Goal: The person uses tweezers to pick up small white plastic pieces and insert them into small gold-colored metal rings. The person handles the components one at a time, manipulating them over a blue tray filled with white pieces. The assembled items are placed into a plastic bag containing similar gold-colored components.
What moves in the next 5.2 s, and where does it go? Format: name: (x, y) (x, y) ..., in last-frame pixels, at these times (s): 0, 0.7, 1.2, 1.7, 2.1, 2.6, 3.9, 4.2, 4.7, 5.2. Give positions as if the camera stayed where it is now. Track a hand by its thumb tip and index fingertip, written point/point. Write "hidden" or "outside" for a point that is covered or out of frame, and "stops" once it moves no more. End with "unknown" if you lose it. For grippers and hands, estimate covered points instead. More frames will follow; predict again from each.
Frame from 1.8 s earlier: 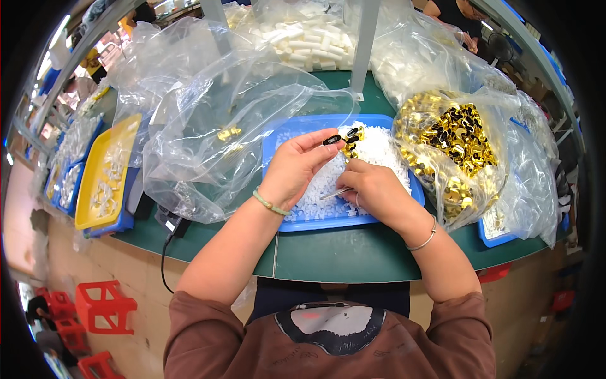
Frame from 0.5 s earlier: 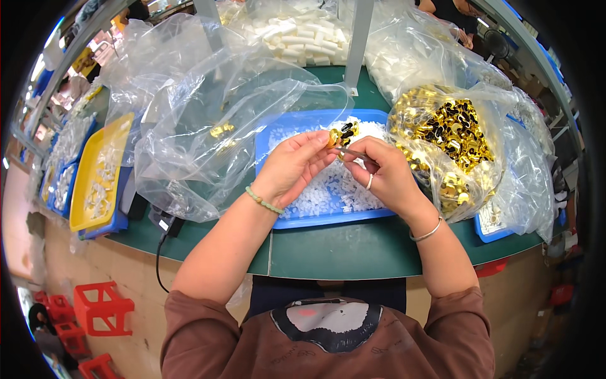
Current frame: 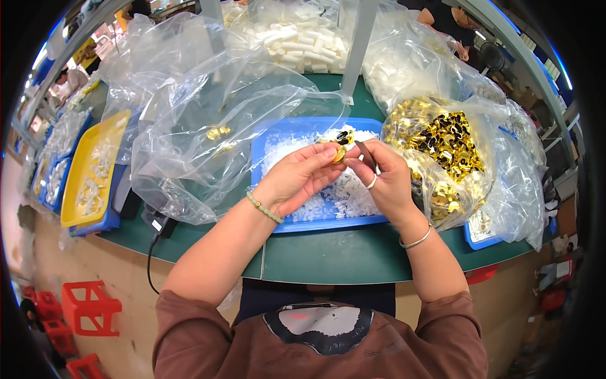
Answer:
metal tweezers: (366, 155) (373, 150) (369, 149) (372, 154) (375, 149) (371, 157) (359, 162) (405, 141) (385, 142) (375, 148)
small gold ring: (338, 153) (341, 159) (345, 162) (346, 160) (345, 157) (346, 162) (341, 170) hidden hidden hidden
left hand: (331, 151)/(341, 149) (336, 154)/(346, 157) (340, 159)/(348, 159) (340, 154)/(352, 155) (338, 153)/(350, 151) (340, 157)/(349, 159) (335, 162)/(344, 164) (250, 149)/(248, 138) (328, 174)/(333, 160) (334, 165)/(338, 156)
right hand: (350, 165)/(350, 156) (351, 162)/(350, 153) (351, 167)/(350, 155) (354, 164)/(353, 154) (355, 163)/(354, 156) (355, 168)/(354, 157) (349, 171)/(349, 159) (385, 136)/(370, 133) (370, 143)/(367, 135) (364, 148)/(361, 149)

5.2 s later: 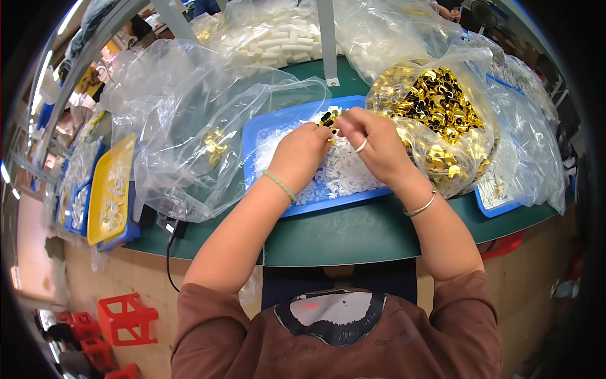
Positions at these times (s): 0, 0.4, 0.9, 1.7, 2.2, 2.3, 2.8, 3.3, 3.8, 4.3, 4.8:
metal tweezers: (354, 123) (369, 118) (337, 158) (343, 135) (339, 132) (339, 134) (337, 138) (340, 136) stops
small gold ring: hidden (306, 136) (298, 129) (317, 142) (320, 144) (321, 146) (321, 147) (323, 147) (323, 147) (323, 143) (324, 139)
left hand: (324, 147)/(326, 138) (307, 140)/(312, 132) (295, 131)/(303, 121) (309, 136)/(324, 130) (312, 141)/(328, 135) (314, 141)/(329, 136) (313, 141)/(328, 138) (315, 141)/(331, 138) (315, 142)/(331, 139) (321, 145)/(334, 133) (321, 143)/(330, 129)
right hand: (342, 125)/(341, 126) (346, 122)/(348, 130) (339, 166)/(337, 160) (332, 145)/(325, 136) (331, 143)/(328, 133) (331, 145)/(329, 134) (330, 145)/(331, 135) (332, 146)/(332, 135) (334, 146)/(332, 135) (331, 145)/(330, 134) (331, 142)/(332, 132)

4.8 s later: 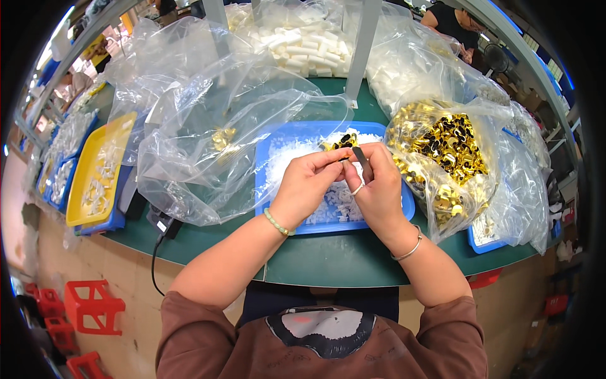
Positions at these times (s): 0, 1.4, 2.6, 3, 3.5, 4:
metal tweezers: (363, 162) (366, 175) (389, 175) (376, 176) (381, 182) (373, 197)
right hand: (350, 165)/(355, 156) (350, 176)/(348, 157) (362, 169)/(365, 159) (357, 174)/(359, 165) (358, 175)/(359, 167) (350, 181)/(350, 173)

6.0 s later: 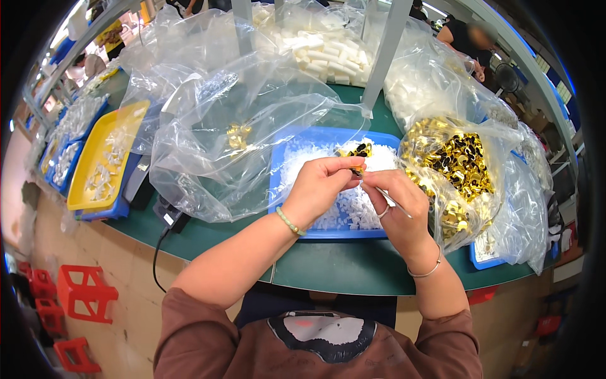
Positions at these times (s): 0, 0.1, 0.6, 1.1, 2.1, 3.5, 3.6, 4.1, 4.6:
metal tweezers: (390, 198) (390, 199) (391, 191) (406, 176) (395, 183) (336, 198) (335, 197) (384, 170) (384, 171)
small gold ring: (358, 171) (358, 171) (357, 170) (353, 161) (353, 168) (342, 150) (341, 149) (352, 157) (357, 165)
left hand: (352, 169)/(362, 162) (353, 170)/(363, 163) (353, 167)/(360, 163) (348, 162)/(357, 155) (354, 173)/(359, 160) (346, 158)/(349, 142) (346, 157)/(348, 140) (344, 157)/(355, 154) (351, 162)/(360, 157)
right hand: (366, 187)/(371, 178) (367, 186)/(372, 177) (371, 184)/(374, 177) (385, 173)/(391, 165) (372, 176)/(378, 171) (348, 200)/(345, 192) (350, 198)/(348, 193) (369, 174)/(370, 164) (368, 176)/(367, 167)

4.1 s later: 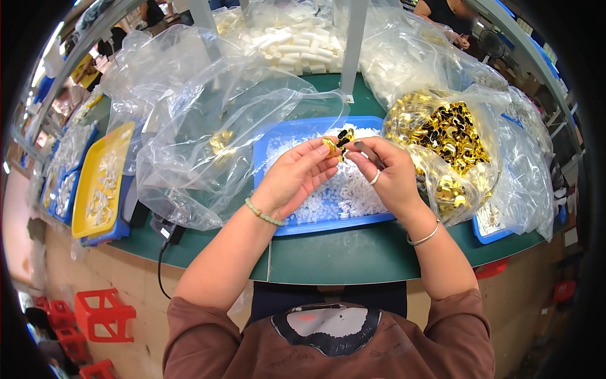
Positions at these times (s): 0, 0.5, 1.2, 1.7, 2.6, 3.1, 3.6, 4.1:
metal tweezers: (367, 153) (366, 154) (375, 152) (372, 153) (393, 142) (373, 144) (358, 150) (357, 158)
small gold ring: (329, 145) (338, 152) (344, 157) (345, 163) (339, 153) (246, 157) stops
left hand: (323, 146)/(335, 141) (331, 150)/(341, 143) (337, 154)/(345, 153) (339, 160)/(345, 160) (334, 157)/(341, 150) (346, 203)/(352, 173) (353, 207)/(356, 182) (338, 193)/(340, 180)
right hand: (352, 159)/(352, 149) (350, 162)/(348, 153) (354, 164)/(357, 158) (351, 170)/(354, 162) (362, 160)/(364, 143) (338, 180)/(371, 117) (339, 189)/(356, 121) (342, 183)/(353, 131)

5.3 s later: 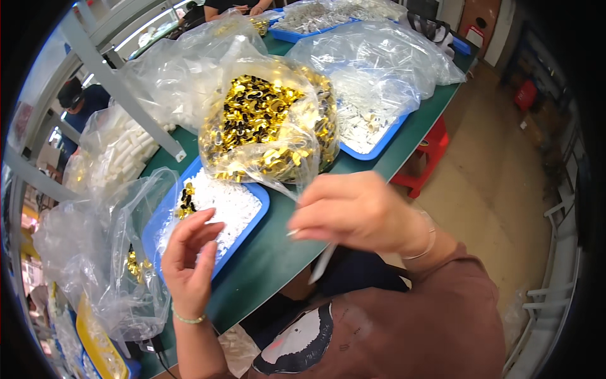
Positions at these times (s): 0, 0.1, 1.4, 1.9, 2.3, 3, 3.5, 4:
metal tweezers: (323, 262) (388, 198) (207, 199) (208, 208) (199, 204) (191, 196) (192, 202) (191, 201)
left hand: (211, 245)/(204, 219) (197, 241)/(192, 221) (193, 219)/(190, 207) (192, 220)/(188, 215) (199, 216)/(194, 207) (182, 218)/(187, 205) stops
right hand: (305, 228)/(303, 220) (368, 192)/(368, 186) (200, 202)/(202, 198) (219, 202)/(210, 199) (205, 203)/(199, 200) (191, 206)/(182, 201) (190, 211)/(185, 201) (192, 208)/(188, 200)

